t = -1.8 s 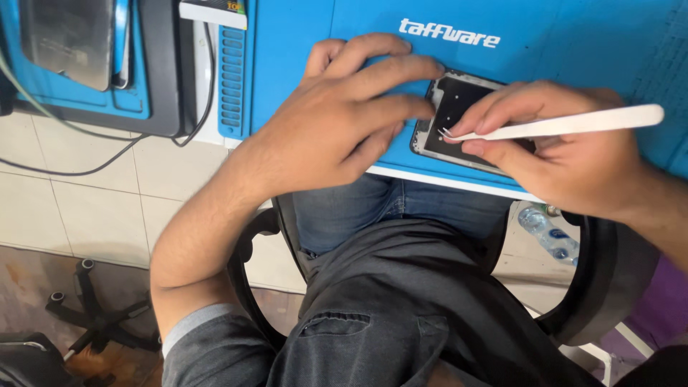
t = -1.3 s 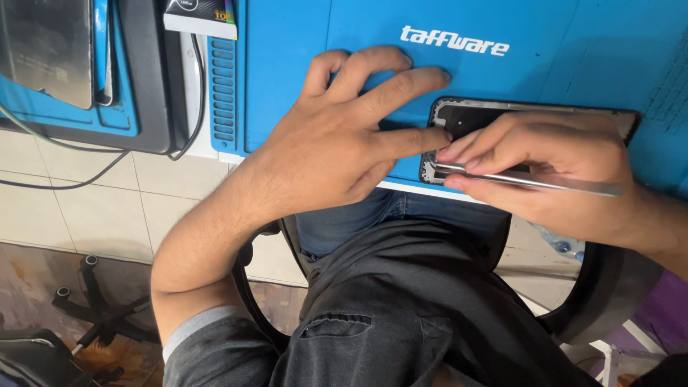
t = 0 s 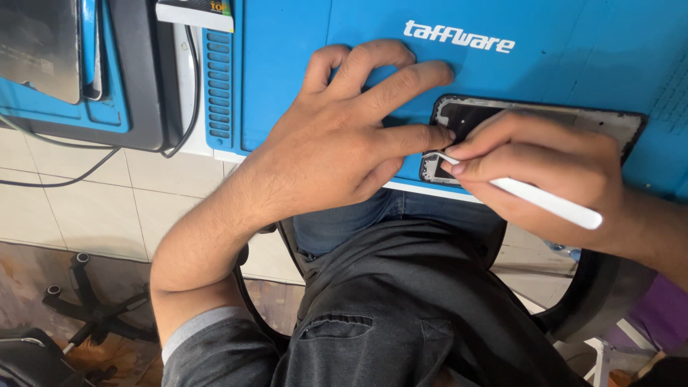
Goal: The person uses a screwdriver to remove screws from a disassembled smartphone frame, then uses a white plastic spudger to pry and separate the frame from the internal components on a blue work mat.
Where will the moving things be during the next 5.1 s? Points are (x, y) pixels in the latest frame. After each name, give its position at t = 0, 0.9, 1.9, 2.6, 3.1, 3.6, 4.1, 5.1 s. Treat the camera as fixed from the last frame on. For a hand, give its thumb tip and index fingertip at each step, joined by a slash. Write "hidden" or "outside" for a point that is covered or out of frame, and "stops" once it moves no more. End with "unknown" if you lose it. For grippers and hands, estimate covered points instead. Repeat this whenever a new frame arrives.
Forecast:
black and silver smartphone frame: (529, 145) (537, 144) (543, 146) (538, 141) (527, 142) (524, 139) (528, 139) (527, 131)
curved metal tweezers: (516, 188) (544, 182) (538, 184) (639, 186) (584, 180) (548, 177) (507, 171) (563, 171)
left hand: (408, 155)/(442, 147) (442, 164)/(440, 146) (453, 161)/(442, 148) (464, 159)/(484, 133) (455, 158)/(475, 133) (459, 154)/(475, 131) (456, 156)/(463, 132) (479, 162)/(469, 130)
right hand: (452, 181)/(465, 173) (478, 200)/(479, 181) (500, 202)/(503, 192) (552, 209)/(550, 201) (539, 205)/(537, 194) (521, 201)/(516, 193) (489, 194)/(480, 186) (522, 196)/(519, 189)

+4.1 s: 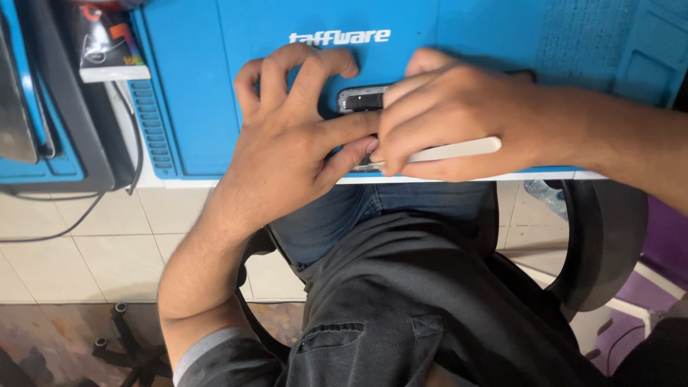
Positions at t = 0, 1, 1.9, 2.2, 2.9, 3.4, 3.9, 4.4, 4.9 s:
curved metal tweezers: (430, 155) (485, 146) (609, 115) (598, 135) (601, 134) (617, 126) (614, 128) (600, 134) (576, 129)
left hand: (380, 150)/(381, 128) (400, 151)/(385, 125) (396, 153)/(382, 124) (394, 152)/(383, 123) (396, 150)/(383, 122) (400, 152)/(386, 123) (398, 151)/(384, 124) (397, 148)/(380, 125) (380, 136)/(388, 121)
right hand: (419, 179)/(410, 173) (454, 176)/(451, 170) (523, 142)/(533, 129) (526, 153)/(542, 147) (523, 157)/(546, 147) (522, 162)/(547, 144) (522, 158)/(544, 149) (505, 165)/(530, 153) (491, 161)/(504, 155)

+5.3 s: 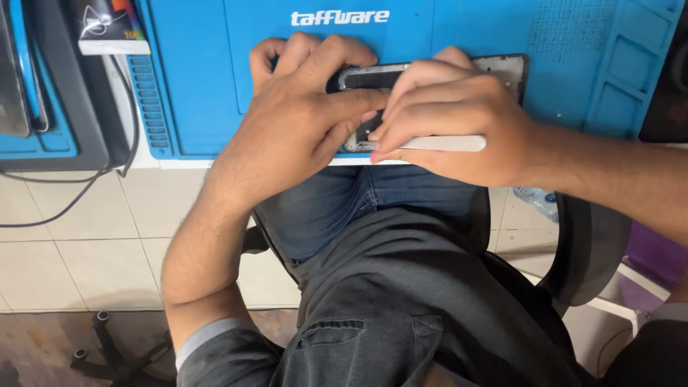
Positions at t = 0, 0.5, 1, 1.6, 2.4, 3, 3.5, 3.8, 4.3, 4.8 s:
black and silver smartphone frame: (430, 105) (428, 99) (428, 99) (428, 107) (414, 107) stops
curved metal tweezers: (425, 143) (451, 146) (450, 156) (460, 167) (501, 174) (485, 176) (532, 175) (510, 179) (561, 186) (550, 170)
left hand: (369, 118)/(388, 100) (377, 124)/(359, 118) (296, 97)/(282, 109) (341, 154)/(370, 136) (363, 151)/(386, 121) (361, 142)/(384, 116) (358, 144)/(382, 120) (357, 145)/(382, 120) (353, 147)/(378, 122) (352, 144)/(377, 121)
right hand: (388, 161)/(389, 151) (426, 151)/(420, 130) (411, 156)/(419, 140) (442, 168)/(429, 164) (484, 184)/(466, 169) (472, 179)/(458, 171) (516, 181)/(501, 175) (503, 183)/(488, 170) (528, 194)/(516, 176) (533, 170)/(509, 157)

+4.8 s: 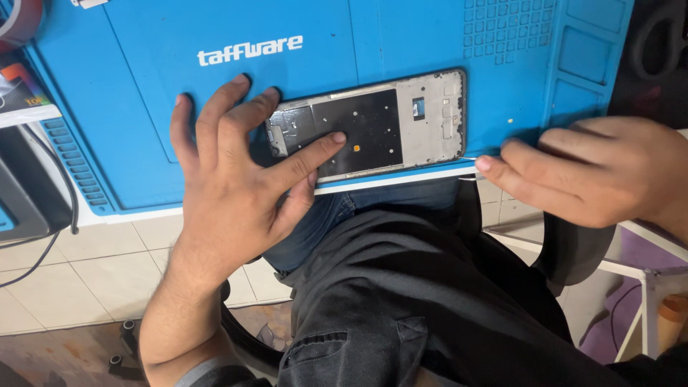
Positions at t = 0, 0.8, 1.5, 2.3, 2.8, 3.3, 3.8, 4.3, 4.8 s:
curved metal tweezers: (532, 172) (530, 179) (527, 170) (525, 171) (529, 170) (525, 165) (524, 163) (499, 181) (514, 181)
right hand: (514, 172)/(487, 162) (492, 178)/(470, 164) (508, 172)/(483, 164) (502, 181)/(476, 168) (499, 188)/(476, 168) (495, 185)/(454, 157) (495, 177)/(456, 153) (485, 193)/(459, 173) (487, 191)/(460, 172)

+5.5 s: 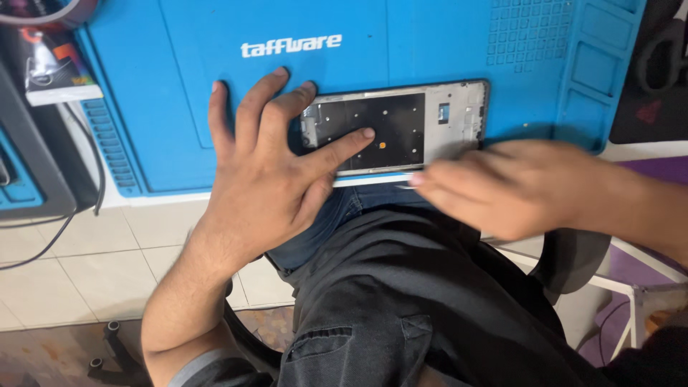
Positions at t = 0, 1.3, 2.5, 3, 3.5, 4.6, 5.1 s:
black and silver smartphone frame: (394, 130) (390, 148) (396, 147) (403, 137) (404, 129) (395, 127) (394, 115)
curved metal tweezers: (468, 185) (386, 200) (482, 174) (476, 162) (494, 148) (527, 179) (545, 165)
left hand: (338, 163)/(368, 138) (325, 159)/(359, 155) (317, 154)/(363, 156) (331, 164)/(367, 151) (336, 159)/(370, 139) (341, 154)/(364, 137) (363, 181)/(360, 128)
right hand: (455, 188)/(429, 176) (355, 199)/(337, 189) (473, 190)/(432, 171) (467, 184)/(432, 164) (499, 148)/(458, 146) (486, 190)/(469, 171) (519, 167)/(498, 151)

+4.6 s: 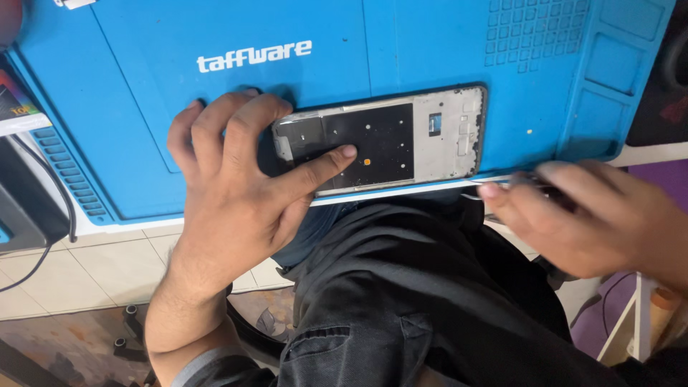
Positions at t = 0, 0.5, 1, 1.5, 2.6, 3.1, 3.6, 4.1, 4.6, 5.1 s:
black and silver smartphone frame: (382, 144) (378, 132) (378, 140) hidden (336, 124) (331, 117) (330, 127) (331, 121) (326, 120) (331, 113)
curved metal tweezers: (532, 193) (553, 177) (489, 90) (455, 215) (417, 199) (388, 200) (382, 199) (393, 198) (404, 188) (428, 183)
left hand: (323, 178)/(347, 158) (349, 206)/(341, 150) (319, 190)/(338, 103) unknown
right hand: (486, 203)/(467, 186) (524, 178)/(499, 162) (474, 114)/(477, 61) (430, 216)/(420, 194) (414, 194)/(370, 198) (385, 209)/(341, 197) (378, 206)/(332, 202) (397, 195)/(348, 195) (402, 192)/(351, 189) (409, 188)/(363, 182)

